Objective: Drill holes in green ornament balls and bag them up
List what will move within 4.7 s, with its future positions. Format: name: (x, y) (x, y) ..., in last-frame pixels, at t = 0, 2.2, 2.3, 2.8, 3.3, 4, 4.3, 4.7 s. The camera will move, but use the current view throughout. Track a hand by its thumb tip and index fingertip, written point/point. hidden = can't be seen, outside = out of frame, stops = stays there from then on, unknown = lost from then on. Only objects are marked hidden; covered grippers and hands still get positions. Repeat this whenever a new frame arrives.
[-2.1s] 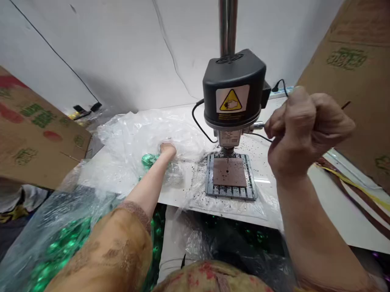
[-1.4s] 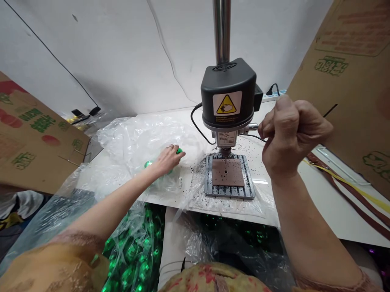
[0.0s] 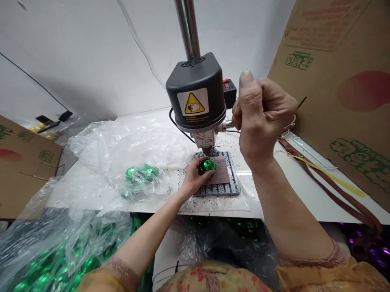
shiny green ornament ball: hidden hidden hidden hidden hidden (149, 173) (158, 174) (186, 169)
metal drill press lever: (235, 122) (232, 132) (232, 127) stops
left hand: (214, 170)/(208, 158) (216, 172)/(210, 159) (215, 172)/(208, 161) (241, 246)/(251, 240) (133, 179)/(129, 175) (151, 180)/(147, 172) (157, 177)/(159, 166) (187, 171)/(184, 160)
right hand: (244, 72)/(244, 116) (243, 112)/(248, 145) (243, 96)/(248, 133) (245, 83)/(250, 121) (246, 92)/(249, 130) (247, 96)/(249, 133) stops

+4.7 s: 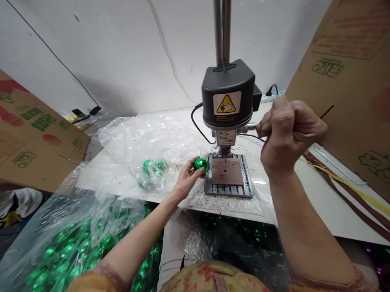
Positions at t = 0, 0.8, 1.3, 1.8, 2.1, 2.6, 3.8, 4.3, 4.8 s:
shiny green ornament ball: (202, 165) (209, 165) (220, 166) (225, 165) (226, 166) (227, 166) (226, 166) hidden hidden
metal drill press lever: (259, 127) (265, 124) (266, 125) (266, 123) (266, 122) (262, 129) hidden (259, 125) (256, 127)
left hand: (203, 167)/(200, 157) (207, 161)/(209, 155) (223, 170)/(218, 158) (229, 171)/(223, 157) (231, 173)/(225, 158) (231, 173)/(225, 158) (232, 172)/(224, 160) (248, 248)/(259, 239) (176, 169)/(181, 166)
right hand: (279, 101)/(273, 134) (280, 99)/(274, 135) (285, 100)/(272, 134) (278, 99)/(273, 133) (277, 98)/(274, 134) (276, 122)/(271, 149) unknown

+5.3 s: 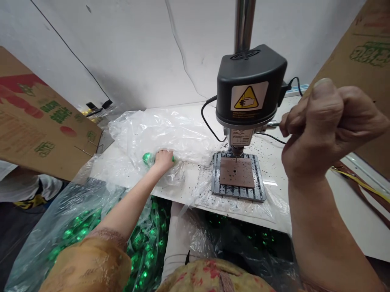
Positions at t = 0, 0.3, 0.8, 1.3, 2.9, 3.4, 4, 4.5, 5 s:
shiny green ornament ball: (171, 158) (172, 159) (210, 159) (230, 162) (237, 166) (236, 166) (235, 166) (225, 164) (223, 164)
metal drill press lever: (283, 124) (283, 125) (285, 123) (293, 120) hidden (282, 133) (286, 122) stops
left hand: (171, 160)/(171, 155) (174, 162)/(172, 153) (208, 156)/(209, 149) (232, 166)/(228, 154) (242, 174)/(236, 157) (242, 174)/(236, 157) (241, 174)/(234, 158) (232, 169)/(223, 157) (230, 168)/(220, 158)

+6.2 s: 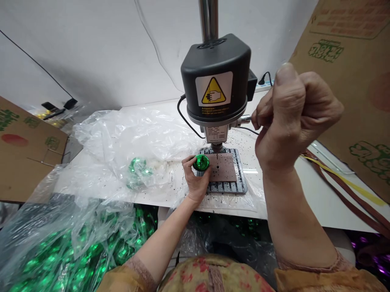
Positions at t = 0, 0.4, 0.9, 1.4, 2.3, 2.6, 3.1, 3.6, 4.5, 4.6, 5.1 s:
shiny green ornament ball: (202, 163) (202, 163) (200, 165) (204, 163) (211, 159) (217, 162) (218, 163) (218, 162) (219, 162) (219, 163) (202, 167)
metal drill press lever: (254, 118) (254, 119) (253, 122) (254, 122) (256, 119) (258, 117) (257, 120) (256, 127) (254, 133) (255, 122) (250, 117)
left hand: (209, 166)/(197, 158) (209, 165)/(195, 158) (183, 155)/(204, 157) (186, 154)/(208, 156) (214, 162)/(207, 152) (223, 168)/(214, 155) (224, 170)/(216, 156) (224, 169)/(216, 156) (224, 169)/(216, 156) (224, 169)/(216, 156) (211, 172)/(196, 163)
right hand: (286, 70)/(280, 121) (286, 70)/(279, 123) (285, 73)/(276, 122) (287, 73)/(278, 124) (287, 69)/(277, 121) (287, 65)/(275, 123) (284, 81)/(277, 132) (269, 132)/(268, 157) (258, 143)/(272, 164) (265, 108)/(277, 143) (277, 63)/(282, 109)

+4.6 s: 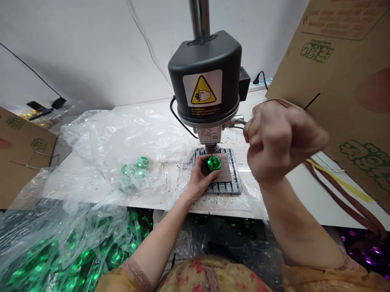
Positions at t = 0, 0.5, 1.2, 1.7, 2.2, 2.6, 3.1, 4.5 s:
shiny green ornament ball: (213, 164) (196, 169) (187, 174) (228, 226) hidden hidden hidden hidden
shiny green ornament ball: hidden hidden hidden hidden hidden hidden (155, 159) (209, 162)
metal drill press lever: (247, 124) (242, 119) (244, 121) (247, 124) (242, 123) (242, 122) (242, 121) (252, 118)
left hand: (219, 170)/(211, 157) (205, 174)/(190, 165) (199, 178)/(185, 173) (234, 237)/(235, 220) (215, 218)/(224, 220) (144, 168)/(150, 164) (158, 164)/(157, 153) (212, 168)/(206, 155)
right hand: (256, 110)/(269, 146) (267, 63)/(273, 112) (273, 59)/(270, 111) (270, 55)/(272, 108) (269, 65)/(267, 113) (268, 74)/(269, 116) (270, 67)/(268, 118) (272, 66)/(271, 116)

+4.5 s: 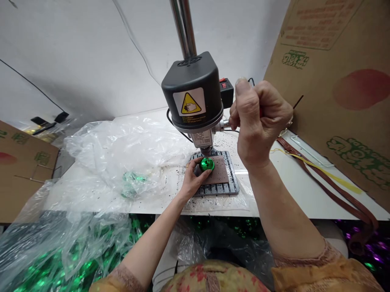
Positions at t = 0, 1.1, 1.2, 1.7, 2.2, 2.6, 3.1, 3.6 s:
metal drill press lever: (232, 122) (232, 122) (233, 122) (231, 127) (231, 129) (232, 132) (230, 125) (229, 126)
left hand: (210, 170)/(203, 158) (216, 171)/(208, 159) (216, 171)/(208, 159) (216, 172)/(208, 159) (215, 172)/(208, 159) (216, 172)/(208, 160) (214, 170)/(206, 159) (241, 248)/(252, 236)
right hand: (240, 83)/(246, 120) (238, 87)/(248, 128) (238, 90)/(247, 130) (243, 121)/(241, 147) (237, 130)/(248, 155) (237, 138)/(252, 159) (239, 104)/(249, 140) (242, 87)/(253, 127)

